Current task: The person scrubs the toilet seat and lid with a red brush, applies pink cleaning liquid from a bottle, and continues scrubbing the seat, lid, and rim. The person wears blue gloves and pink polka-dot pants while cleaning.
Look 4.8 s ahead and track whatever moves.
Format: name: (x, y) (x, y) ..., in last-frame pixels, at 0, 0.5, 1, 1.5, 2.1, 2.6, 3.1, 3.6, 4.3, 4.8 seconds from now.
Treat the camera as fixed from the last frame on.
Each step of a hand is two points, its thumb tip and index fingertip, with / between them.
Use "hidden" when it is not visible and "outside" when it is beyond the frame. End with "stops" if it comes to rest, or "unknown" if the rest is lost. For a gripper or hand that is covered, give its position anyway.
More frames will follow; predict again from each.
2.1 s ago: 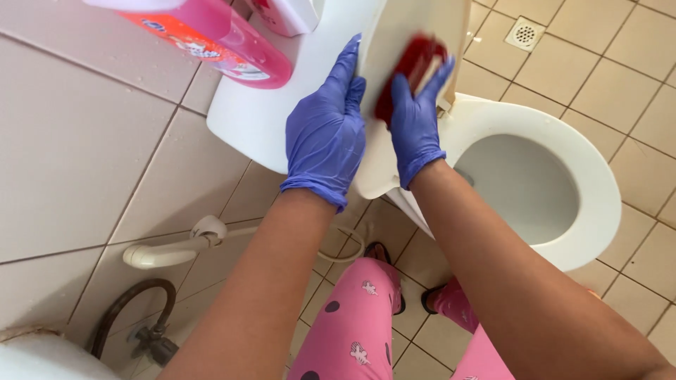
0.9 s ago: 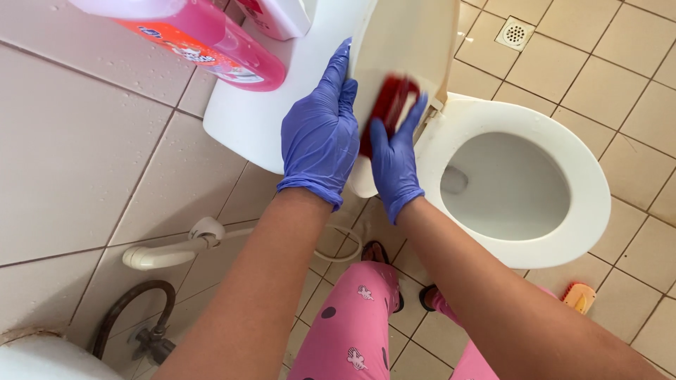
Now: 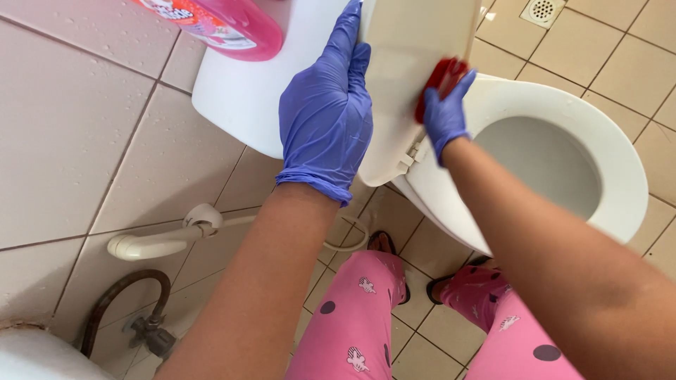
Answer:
red scrub brush: (441, 87) (448, 133) (457, 105) (466, 97) (486, 87) (488, 77) (480, 73) (475, 69) (419, 158) (420, 171)
left hand: (358, 49)/(348, 4) (349, 49)/(338, 15) (347, 51)/(330, 17) (355, 50)/(341, 16) (360, 47)/(343, 11) (361, 49)/(346, 14) (354, 47)/(343, 18) (353, 47)/(349, 31) (344, 51)/(342, 39) (347, 56)/(346, 71)
right hand: (433, 90)/(471, 68) (439, 148)/(462, 109) (443, 122)/(467, 82) (453, 115)/(478, 72) (480, 101)/(501, 60) (479, 100)/(508, 53) (469, 96)/(489, 48) (464, 87)/(486, 40) (416, 180)/(421, 134) (422, 187)/(422, 140)

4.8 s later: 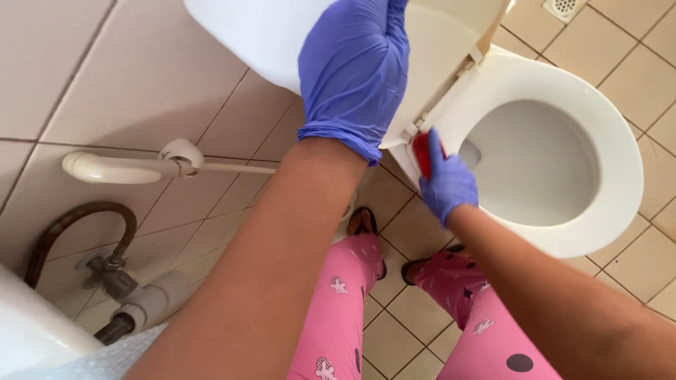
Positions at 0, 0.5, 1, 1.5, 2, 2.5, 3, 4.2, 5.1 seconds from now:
red scrub brush: (427, 155) (429, 156) (453, 119) (456, 111) (489, 88) (514, 68) (568, 73) (474, 110) (423, 150)
left hand: outside/(384, 12) outside/(384, 3) outside outside outside outside outside outside outside
right hand: (427, 172)/(435, 122) (423, 176)/(432, 126) (443, 134)/(476, 90) (449, 126)/(483, 83) (477, 111)/(517, 63) (499, 94)/(545, 42) (543, 103)/(605, 56) (460, 126)/(504, 85) (424, 161)/(443, 113)

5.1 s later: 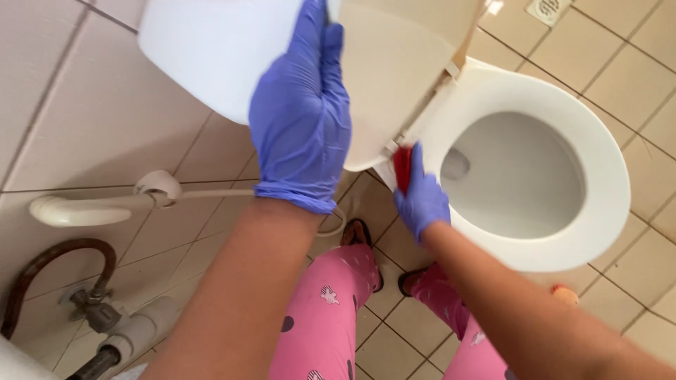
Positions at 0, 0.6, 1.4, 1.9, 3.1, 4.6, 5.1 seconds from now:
red scrub brush: (405, 170) (441, 105) (443, 91) (426, 119) (522, 227) (579, 96) (539, 234)
left hand: (329, 34)/outside (324, 33)/outside (333, 31)/outside (328, 30)/outside (370, 69)/(339, 1) (466, 240)/(470, 218) (427, 214)/(421, 182)
right hand: (406, 181)/(423, 133) (432, 125)/(465, 76) (424, 108)/(469, 68) (414, 144)/(443, 96) (504, 240)/(545, 206) (559, 120)/(613, 71) (522, 250)/(559, 212)

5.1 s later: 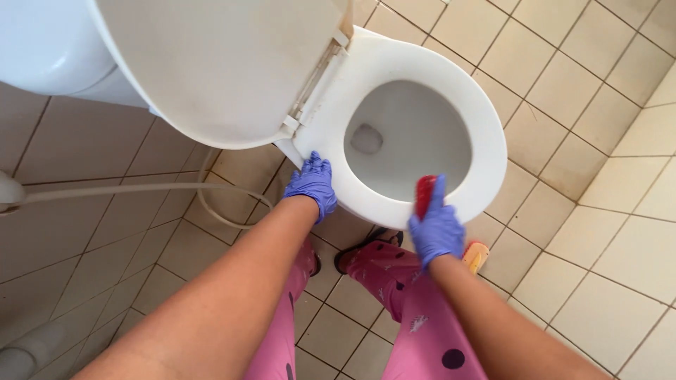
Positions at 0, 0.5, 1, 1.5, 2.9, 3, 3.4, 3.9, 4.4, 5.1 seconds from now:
red scrub brush: (427, 198) (350, 102) (494, 138) (382, 64) (314, 141) (303, 154) (313, 137) (337, 122) outside outside
left hand: (332, 193)/(326, 162) (317, 178)/(317, 145) (320, 194)/(322, 164) (321, 197)/(327, 168) (282, 217)/(282, 185) (282, 208)/(282, 175) (279, 163)/(256, 142) (253, 167)/(225, 138) outside outside
right hand: (413, 216)/(442, 176) (345, 121)/(364, 74) (473, 147)/(526, 119) (375, 93)/(401, 39) (323, 166)/(312, 134) (314, 175)/(305, 142) (326, 152)/(308, 127) (314, 129)/(341, 110) outside outside

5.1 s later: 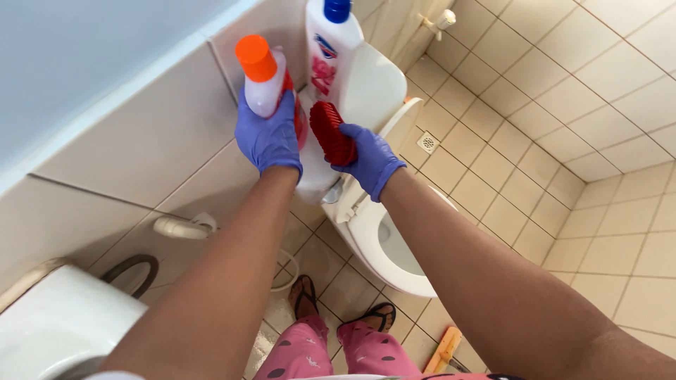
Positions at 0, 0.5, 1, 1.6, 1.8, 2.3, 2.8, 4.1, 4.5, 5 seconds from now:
red scrub brush: (333, 134) (320, 137) (319, 119) (302, 131) stops
bottle of pink cleaning liquid: (277, 103) (271, 190) (285, 204) (369, 274) (388, 287) (433, 294) (444, 306) (386, 228) (381, 231) (379, 233)
orange bottle cap: (255, 57) (235, 143) (266, 159) (397, 223) (425, 251) (487, 276) (500, 296) (404, 229) (394, 228) (389, 231)
left hand: (296, 89)/(256, 81) (297, 176)/(250, 152) (308, 199)/(271, 169) (393, 272)/(378, 233) (410, 290)/(396, 249) (462, 300)/(444, 262) (472, 307)/(453, 273) (399, 222)/(380, 213) (389, 220)/(372, 216) (386, 221)/(370, 219)
right hand: (335, 124)/(339, 128) (320, 127)/(329, 133) (334, 110)/(356, 112) (364, 235)/(390, 223) (399, 266)/(411, 248) (460, 283)/(467, 265) (488, 300)/(471, 284) (399, 221)/(391, 209) (387, 222)/(382, 208) (383, 223)/(380, 211)

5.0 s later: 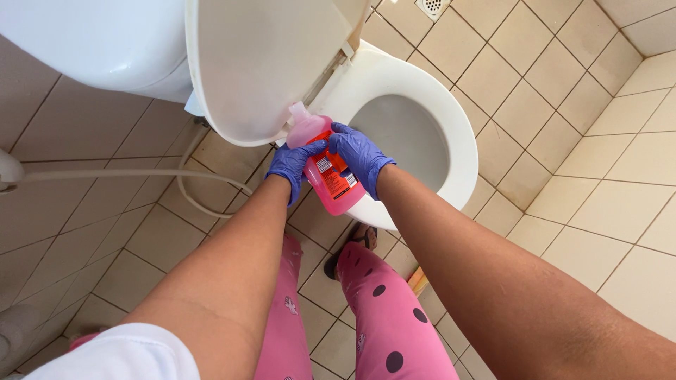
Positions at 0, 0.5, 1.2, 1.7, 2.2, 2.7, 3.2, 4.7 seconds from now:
bottle of pink cleaning liquid: (326, 164) (331, 153) (351, 109) (356, 167) (376, 225) (369, 371) hidden hidden
orange bottle cap: (338, 160) (345, 157) (370, 117) (418, 142) (430, 198) outside hidden hidden
left hand: (336, 143)/(316, 140) (341, 134)/(321, 128) (376, 101)/(349, 85) (379, 165)/(361, 139) (413, 236)/(395, 185) outside/(390, 293) unknown
right hand: (328, 148)/(329, 126) (334, 140)/(339, 117) (362, 100)/(369, 76) (407, 138)/(416, 114) (423, 215)/(419, 197) outside unknown

